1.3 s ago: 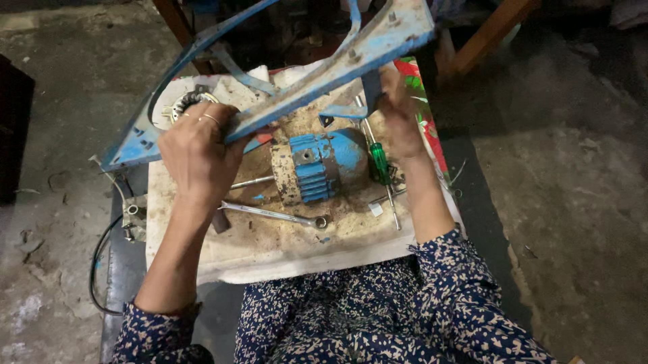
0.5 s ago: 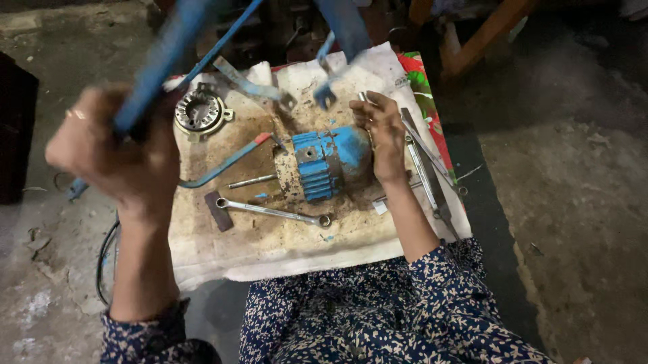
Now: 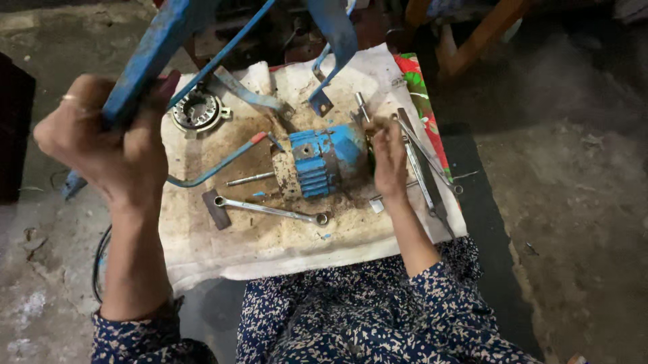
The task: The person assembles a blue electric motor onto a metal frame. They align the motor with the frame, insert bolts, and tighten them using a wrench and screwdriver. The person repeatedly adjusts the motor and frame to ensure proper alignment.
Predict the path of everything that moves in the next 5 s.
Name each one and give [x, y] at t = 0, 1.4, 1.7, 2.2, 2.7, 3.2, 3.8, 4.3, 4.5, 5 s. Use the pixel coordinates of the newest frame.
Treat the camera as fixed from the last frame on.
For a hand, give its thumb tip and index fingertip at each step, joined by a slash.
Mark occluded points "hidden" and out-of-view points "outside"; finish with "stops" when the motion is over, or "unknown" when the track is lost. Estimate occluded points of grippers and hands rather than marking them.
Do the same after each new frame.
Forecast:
blue metal frame with round opening: [177, 25] [201, 62] [249, 78] [325, 52] [271, 111] stops
blue electric motor: [319, 162] [319, 162] [319, 162] [319, 162] [319, 162] [322, 162] [315, 183] [323, 173] stops
left hand: [165, 96]/[140, 112] [168, 130]/[136, 132] [225, 98]/[185, 99] [235, 75]/[223, 59] [268, 166]/[248, 131] [287, 140]/[270, 132] [282, 146]/[283, 133] [280, 123]/[283, 123] [321, 159]/[290, 129] [323, 164]/[290, 128]
right hand: [381, 130]/[373, 119] [384, 129]/[381, 113] [441, 93]/[409, 79] unknown

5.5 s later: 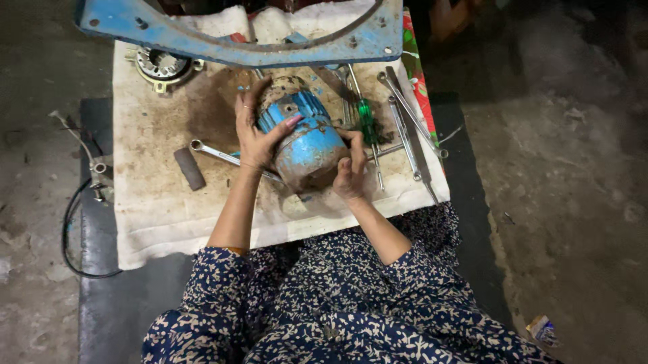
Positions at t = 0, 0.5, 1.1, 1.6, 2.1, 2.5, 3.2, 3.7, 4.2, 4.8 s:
green-handled screwdriver: [370, 133] [370, 133] [370, 133] [371, 117] [322, 56] [317, 46] [330, 89] [333, 132] stops
brownish-yellow screwdriver: hidden hidden [350, 112] [350, 112] [350, 112] [350, 112] [350, 112] [350, 112] [357, 115] [371, 115]
left hand: [297, 123]/[267, 81] [251, 118]/[239, 93] [244, 123]/[237, 101] [247, 124]/[240, 105] stops
right hand: [347, 160]/[338, 132] [349, 152]/[330, 132] [353, 129]/[355, 134] [365, 108]/[376, 95] [400, 21]/[357, 16] [387, 14]/[340, 22] [319, 84]/[324, 57] [350, 99]/[353, 91] [348, 121]/[368, 107] [354, 113]/[358, 98]

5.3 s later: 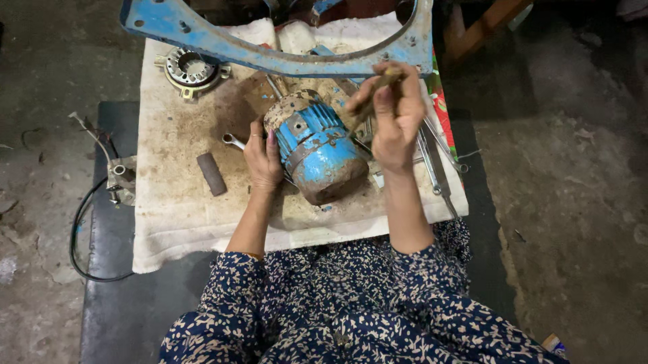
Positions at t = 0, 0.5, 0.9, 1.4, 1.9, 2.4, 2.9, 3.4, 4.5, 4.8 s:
brownish-yellow screwdriver: [371, 99] [356, 99] [355, 97] [353, 98] [343, 100] [352, 94] [355, 98] [350, 100] [350, 94] [347, 95]
left hand: [270, 132]/[264, 115] [270, 131]/[264, 114] [271, 131]/[264, 114] [272, 132]/[266, 115] [339, 175]/[287, 119] [353, 187]/[312, 124] [353, 186]/[313, 124] [353, 186]/[313, 124] [358, 183]/[315, 121] [358, 184]/[315, 121]
right hand: [382, 89]/[375, 72] [367, 84]/[358, 72] [362, 84]/[354, 68] [357, 85]/[351, 72] [334, 96]/[339, 80] [392, 44]/[352, 83] [385, 44]/[362, 92] [370, 47]/[352, 95] [371, 51]/[357, 94] [369, 54]/[354, 94]

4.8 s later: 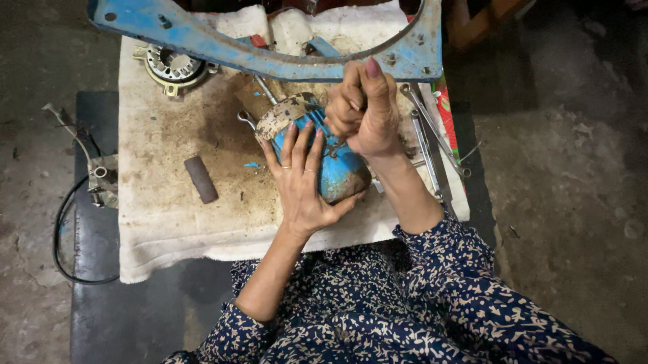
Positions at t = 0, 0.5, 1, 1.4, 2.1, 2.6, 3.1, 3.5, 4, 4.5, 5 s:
blue metal frame with round opening: [268, 65] [268, 65] [268, 65] [268, 65] [268, 65] [268, 65] [268, 65] [268, 65] [268, 65] [278, 77] [272, 92]
blue electric motor: [315, 148] [311, 147] [320, 170] [330, 189] [324, 186] [327, 186] [326, 193] [321, 178] [313, 165] stops
brownish-yellow screwdriver: [356, 105] [350, 107] [341, 120] [358, 127] [357, 141] [366, 135] [394, 140] hidden hidden hidden [359, 138]
left hand: [363, 194]/[319, 129] [360, 191]/[316, 129] [360, 204]/[329, 131] [358, 203]/[332, 129] [350, 168]/[312, 125] [350, 169]/[314, 129] [350, 168]/[318, 134] [320, 146]/[297, 122] [226, 89]/[232, 74] [200, 60]/[203, 48] [206, 65]/[197, 61]
right hand: [381, 62]/[362, 102] [377, 56]/[358, 95] [358, 65]/[339, 96] [353, 88]/[343, 98] [378, 78]/[360, 103] [401, 65]/[384, 92] [419, 92]/[413, 102] [355, 129]/[372, 116] [352, 127]/[371, 109] [351, 98]/[379, 78] [365, 91]/[368, 74]

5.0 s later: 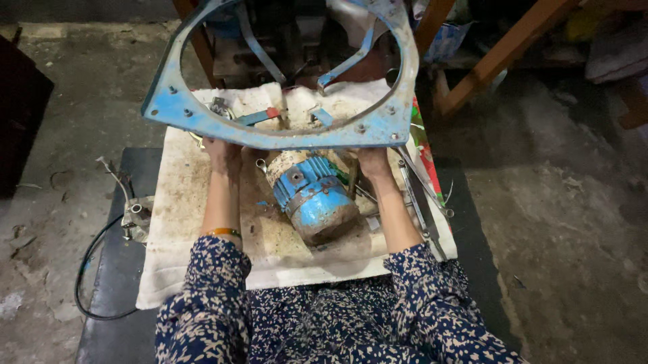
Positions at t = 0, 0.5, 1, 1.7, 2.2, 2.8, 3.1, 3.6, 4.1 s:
blue metal frame with round opening: [278, 140] [275, 142] [278, 173] stops
left hand: [228, 121]/[221, 118] [213, 139]/[200, 126] [281, 202]/[249, 195] [292, 172]/[288, 165] [320, 166]/[308, 142] [319, 162]/[307, 146] [295, 165]/[284, 153] [279, 194]/[257, 172] [274, 195]/[256, 173]
right hand: [356, 140]/[358, 126] [347, 169]/[354, 152] [341, 188]/[367, 162] [348, 181]/[347, 174] [340, 186]/[351, 179] [333, 187]/[346, 174] [347, 182]/[345, 185] [354, 189]/[346, 184] [357, 196]/[354, 186]

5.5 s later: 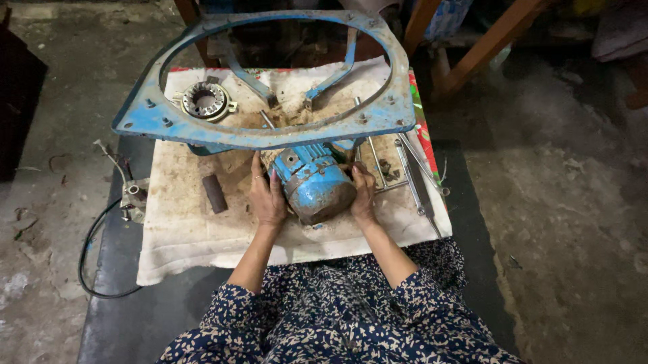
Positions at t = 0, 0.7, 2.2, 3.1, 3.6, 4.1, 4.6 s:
blue metal frame with round opening: [265, 140] [265, 140] [265, 140] [285, 119] [278, 127] [274, 138] [274, 136]
blue electric motor: [312, 181] [311, 179] [319, 164] stops
left hand: [273, 170]/[256, 149] [278, 172]/[259, 154] [257, 164]/[233, 156] [257, 155]/[237, 151] [258, 151]/[235, 155] [258, 154]/[249, 155] [259, 152]/[251, 157]
right hand: [356, 178]/[353, 169] [313, 199]/[342, 174] [351, 157]/[372, 139] [361, 138]/[380, 123] [356, 130]/[360, 120] [352, 139]/[358, 131] [353, 139]/[360, 129]

